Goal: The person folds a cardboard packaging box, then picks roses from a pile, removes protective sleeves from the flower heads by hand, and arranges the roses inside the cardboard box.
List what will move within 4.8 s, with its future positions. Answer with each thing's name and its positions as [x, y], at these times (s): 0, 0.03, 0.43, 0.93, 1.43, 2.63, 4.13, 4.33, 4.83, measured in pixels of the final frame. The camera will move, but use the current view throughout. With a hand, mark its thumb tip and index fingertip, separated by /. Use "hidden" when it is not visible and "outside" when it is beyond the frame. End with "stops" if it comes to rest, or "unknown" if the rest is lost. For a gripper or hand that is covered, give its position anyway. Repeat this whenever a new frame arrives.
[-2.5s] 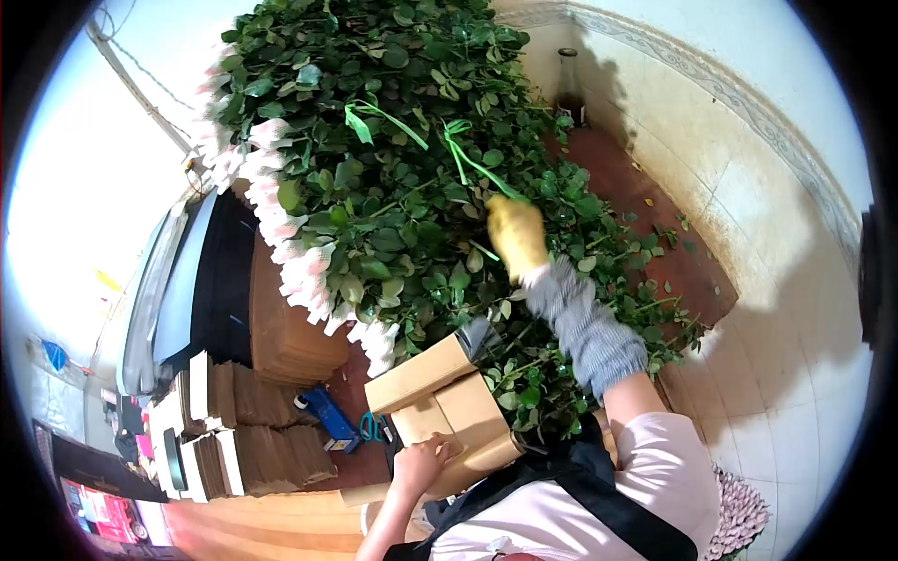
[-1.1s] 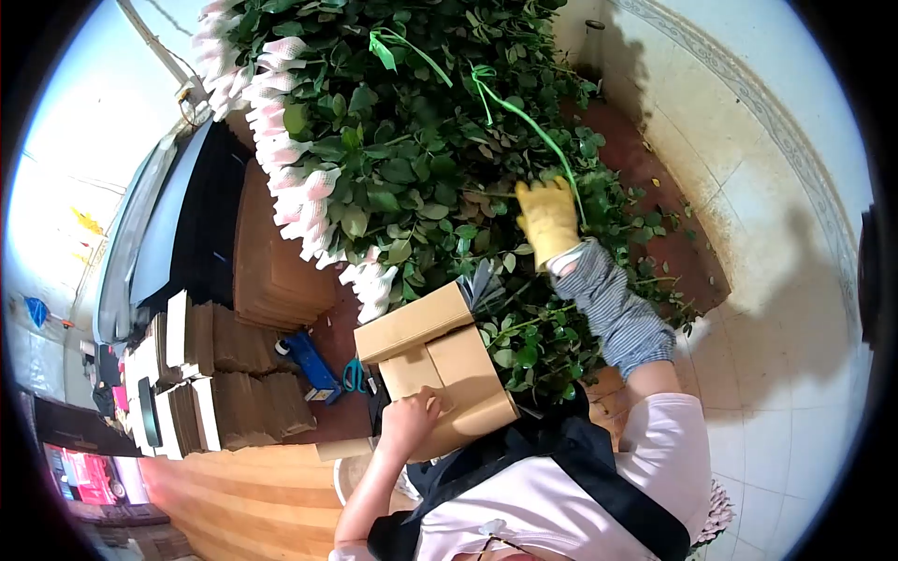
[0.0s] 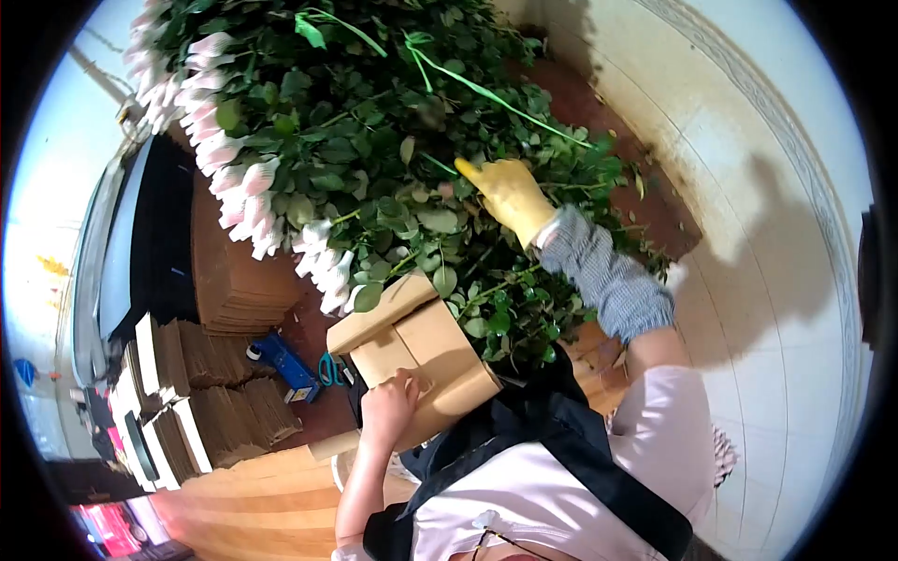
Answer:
long-stemmed pink rose: [442, 208] [441, 208] [461, 266] [501, 338] [489, 337] [497, 352] [500, 341] [497, 339] [494, 346]
long-stemmed pink rose: hidden hidden hidden [477, 272] [484, 297] [489, 319] [487, 305] [476, 308] [473, 313]
long-stemmed pink rose: hidden hidden hidden hidden hidden hidden [434, 187] [417, 174] [403, 195]
white foam net sleeve: hidden hidden [303, 317] [404, 392] [406, 389] [405, 398] stops
white foam net sleeve: hidden hidden hidden [383, 263] [370, 338] [401, 379] stops
white foam net sleeve: hidden hidden hidden hidden hidden hidden hidden [317, 267] [293, 258]
knotted green plastic tie: [477, 88] [477, 88] [477, 88] [477, 88] [477, 88] [477, 88] [477, 88] [412, 86] [455, 157]
left hand: [417, 382]/[405, 384] [417, 383]/[406, 385] [406, 373]/[403, 359] [409, 401]/[408, 383] [411, 395]/[408, 380] [414, 400]/[402, 373] [401, 387]/[399, 364] stops
right hand: [495, 185]/[469, 163] [496, 190]/[469, 169] [520, 249]/[520, 239] [513, 290]/[504, 253] [504, 297]/[494, 293] [412, 205]/[406, 198] [456, 182]/[453, 187] [444, 145]/[437, 146] [476, 173]/[447, 160]

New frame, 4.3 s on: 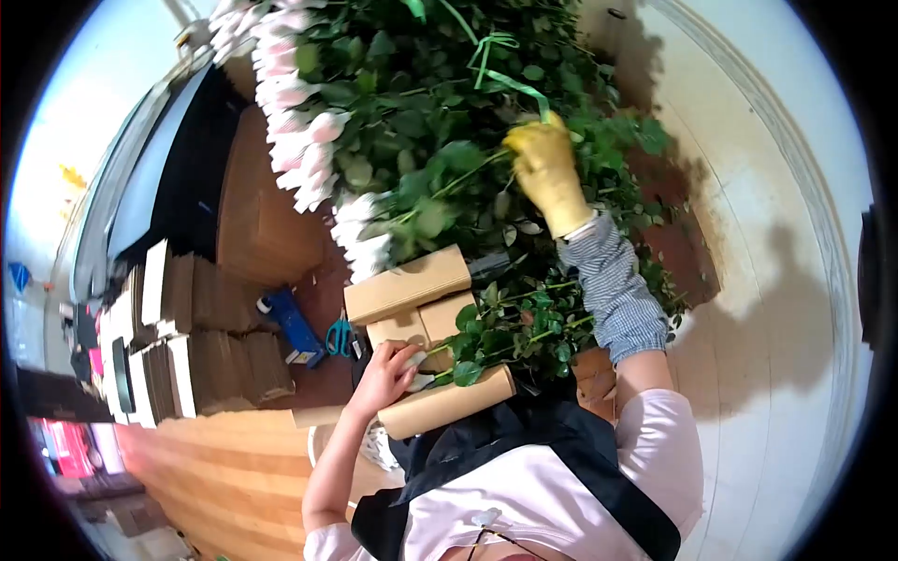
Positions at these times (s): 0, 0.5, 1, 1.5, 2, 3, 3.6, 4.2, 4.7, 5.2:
long-stemmed pink rose: [519, 344] [508, 352] [501, 350] [509, 348] [512, 355] [518, 359] [507, 349] [510, 353] [498, 352] [470, 356]
long-stemmed pink rose: [505, 309] [502, 313] [502, 329] [506, 332] [505, 335] [508, 337] [508, 327] [505, 330] [497, 326] [488, 331]
long-stemmed pink rose: [484, 165] [478, 178] [506, 317] [502, 316] [503, 315] [501, 307] [494, 299] [496, 302] [488, 300] [489, 314]
long-stemmed pink rose: hidden hidden hidden hidden hidden hidden hidden [486, 201] [449, 202] [480, 313]
rose with a small sleeved bud: hidden [526, 237] [526, 237] [526, 237] [537, 239] [532, 256] [615, 164] [497, 177] stops
white foam net sleeve: [362, 231] [341, 216] [407, 364] [405, 342] [407, 344] [396, 328] [396, 331] [394, 330] [395, 330] [397, 337]
white foam net sleeve: hidden hidden hidden hidden hidden hidden hidden hidden [330, 245] [389, 322]
knotted green plastic tie: [505, 80] [533, 99] stops
left hand: [415, 371]/[416, 349] [415, 370]/[416, 347] [412, 371]/[408, 355] [415, 372]/[411, 353] [414, 370]/[404, 337] stops
right hand: [517, 145]/[510, 144] [545, 178]/[523, 158] [547, 297]/[540, 293] [536, 299]/[535, 269] [541, 269]/[532, 250] [571, 264]/[570, 239] [655, 177]/[651, 152] [523, 181]/[522, 157] [536, 192]/[517, 172] [545, 312]/[530, 279]

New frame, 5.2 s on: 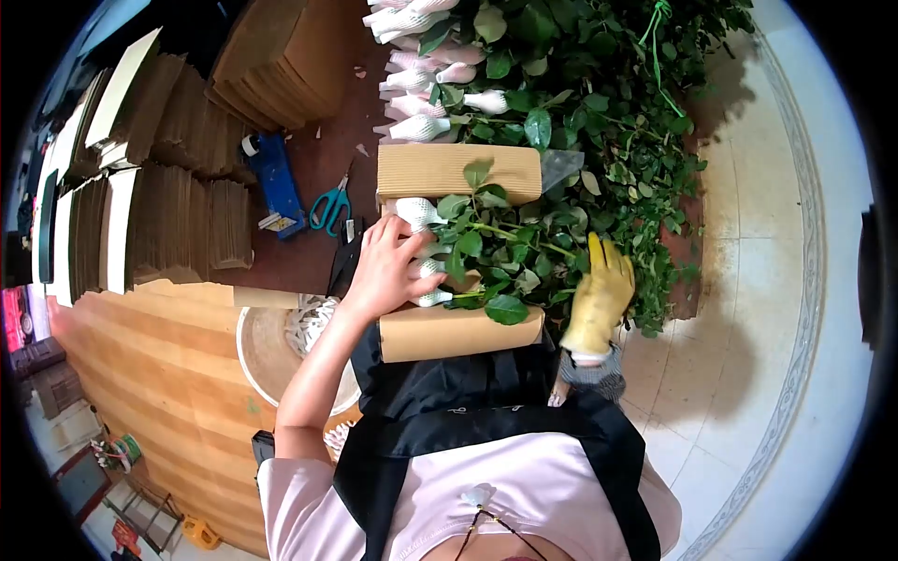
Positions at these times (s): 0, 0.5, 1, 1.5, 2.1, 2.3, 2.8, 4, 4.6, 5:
long-stemmed pink rose: [533, 290] [498, 279] [505, 294] [503, 291] [503, 291] [503, 291] [503, 291] [503, 291] [489, 295] [487, 294]
long-stemmed pink rose: [530, 264] [510, 264] [510, 264] [510, 259] [502, 263] [502, 263] [502, 263] [502, 263] [493, 270] [490, 274]
long-stemmed pink rose: [526, 244] [514, 245] [514, 245] [514, 245] [508, 243] [505, 241] [497, 237] [497, 237] [497, 237] [491, 247]
long-stemmed pink rose: [530, 241] [526, 230] [526, 230] [526, 230] [526, 230] [526, 230] [521, 220] [501, 215] stops
white foam net sleeve: [432, 297] [432, 297] [373, 286] [402, 287] [413, 267] [335, 260] [408, 251] hidden hidden hidden
white foam net sleeve: [420, 233] [420, 243] [420, 243] [420, 243] [427, 241] [358, 235] hidden hidden hidden hidden
left hand: [434, 277]/[426, 236] [364, 266]/[372, 272] [338, 281]/[330, 293] [409, 279]/[398, 279] [413, 259]/[407, 248] [345, 244]/[342, 243] [405, 236]/[398, 233] [322, 300]/[322, 296] [407, 276]/[400, 256] [417, 295]/[410, 274]
right hand: [593, 268]/[598, 230] [521, 278]/[510, 232] [470, 283]/[476, 284] [460, 265]/[457, 266] [465, 258]/[460, 241] [472, 257]/[460, 243] [458, 239]/[455, 225] [460, 267]/[456, 248] [430, 284]/[442, 263] [439, 259]/[453, 257]

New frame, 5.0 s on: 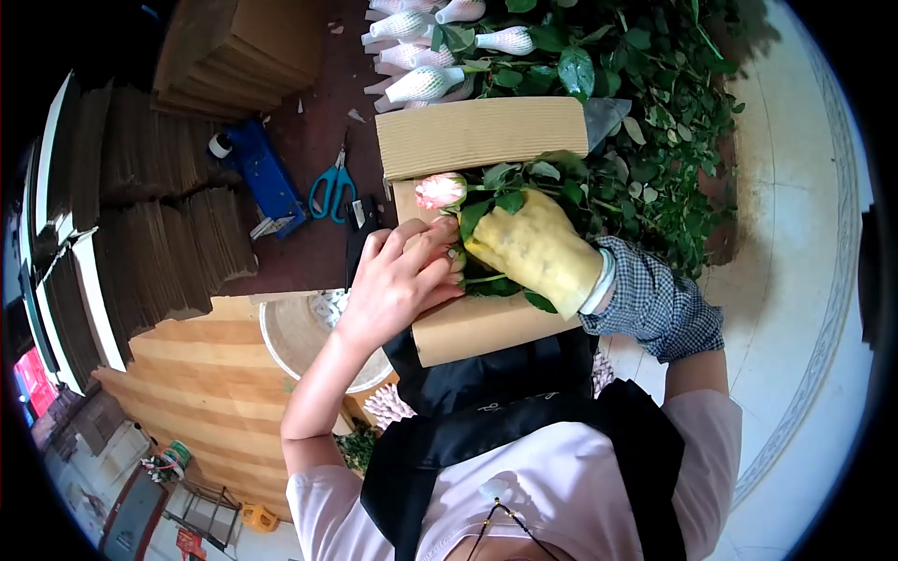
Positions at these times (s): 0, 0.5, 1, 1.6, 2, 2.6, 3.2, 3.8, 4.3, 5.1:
corrugated cardboard packaging box: [484, 230] [484, 230] [484, 230] [484, 230] [484, 214] [496, 244] [494, 230] stops
long-stemmed pink rose: [533, 224] [536, 222] [536, 216] [540, 221] [553, 211] hidden hidden hidden hidden hidden
rose with a small sleeved bud: [606, 50] [606, 50] [606, 50] [606, 50] [606, 50] [606, 50] [606, 50] [606, 50] [606, 50] [592, 256]
small cardboard insert: hidden hidden hidden hidden hidden hidden [88, 267] [450, 233] [435, 229] [444, 212]
left hand: [451, 289]/[439, 268] [430, 232]/[400, 201] [442, 226]/[422, 198] [444, 225]/[420, 196] [448, 221]/[421, 190] [165, 279]/[156, 258] [87, 313]/[70, 294] [443, 232]/[420, 246] [479, 316]/[477, 268] [487, 295]/[484, 270]
right hand: [471, 245]/[488, 240] [468, 229]/[470, 215] [478, 221]/[454, 184] [478, 233]/[454, 194] [565, 330]/[562, 305] [534, 302]/[485, 265] [485, 241]/[452, 198] [508, 269]/[483, 218] [571, 246]/[526, 211] [609, 250]/[605, 253]

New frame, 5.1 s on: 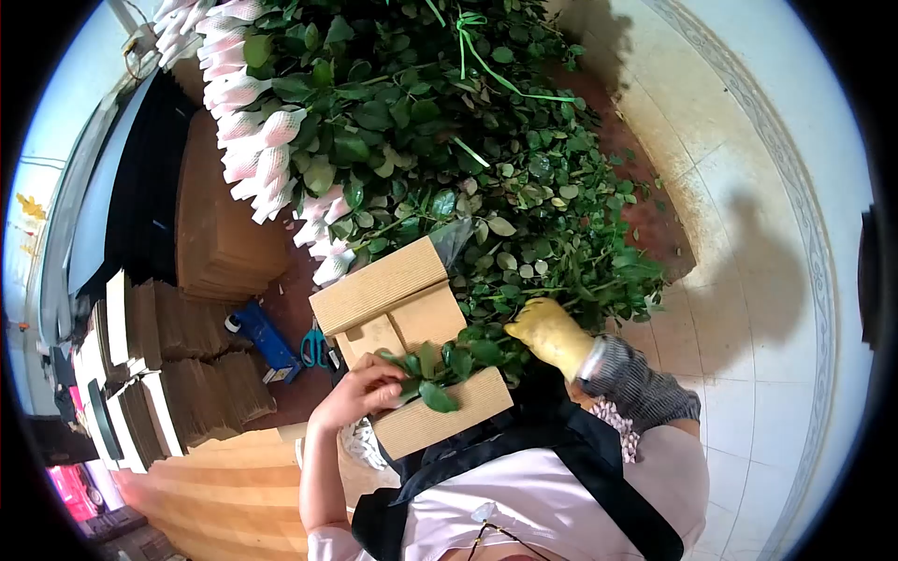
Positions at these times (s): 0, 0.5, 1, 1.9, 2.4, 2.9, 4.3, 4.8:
leafy long-stemmed rose: hidden [435, 212] [434, 202] [774, 197] hidden hidden hidden hidden
sleeved rose with reddish leaves: hidden hidden hidden hidden [465, 161] [482, 163] [545, 190] [468, 322]
right hand: [517, 329]/[518, 332] [427, 205]/[415, 197] [428, 205]/[421, 200] [725, 158]/[710, 136] [433, 179]/[423, 144] [534, 226]/[531, 192] [598, 173]/[574, 157] [527, 303]/[507, 303]

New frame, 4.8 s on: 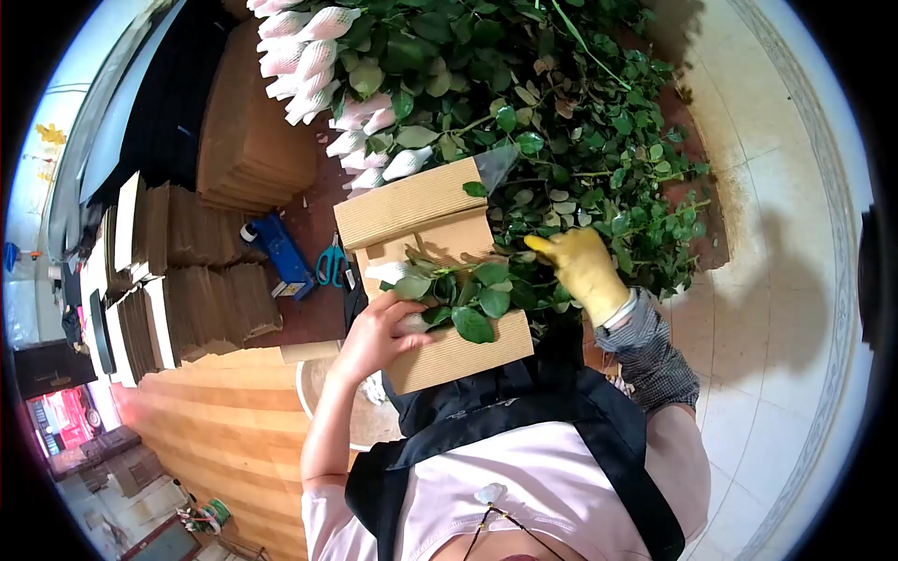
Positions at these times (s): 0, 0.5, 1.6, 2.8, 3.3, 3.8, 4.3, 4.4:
sleeved rose with reddish leaves: [498, 259] [523, 279] [513, 278] [502, 270] stops
long-stemmed sleeved rose: hidden hidden [583, 180] [520, 274] stops
pair of sleeved pink roses: hidden hidden hidden hidden outside outside [406, 9] [369, 26]
left hand: [425, 332]/[419, 309] [410, 305]/[411, 284] [404, 319]/[413, 286] [395, 317]/[397, 270] [395, 318]/[397, 269] [394, 320]/[396, 268] [398, 311]/[402, 266] [396, 313]/[400, 267]
right hand: [564, 250]/[544, 245] [564, 284]/[549, 261] [634, 187]/[635, 180] [540, 154]/[536, 119] [551, 91]/[546, 72] outside [458, 4]/[453, 13] [419, 20]/[418, 31]

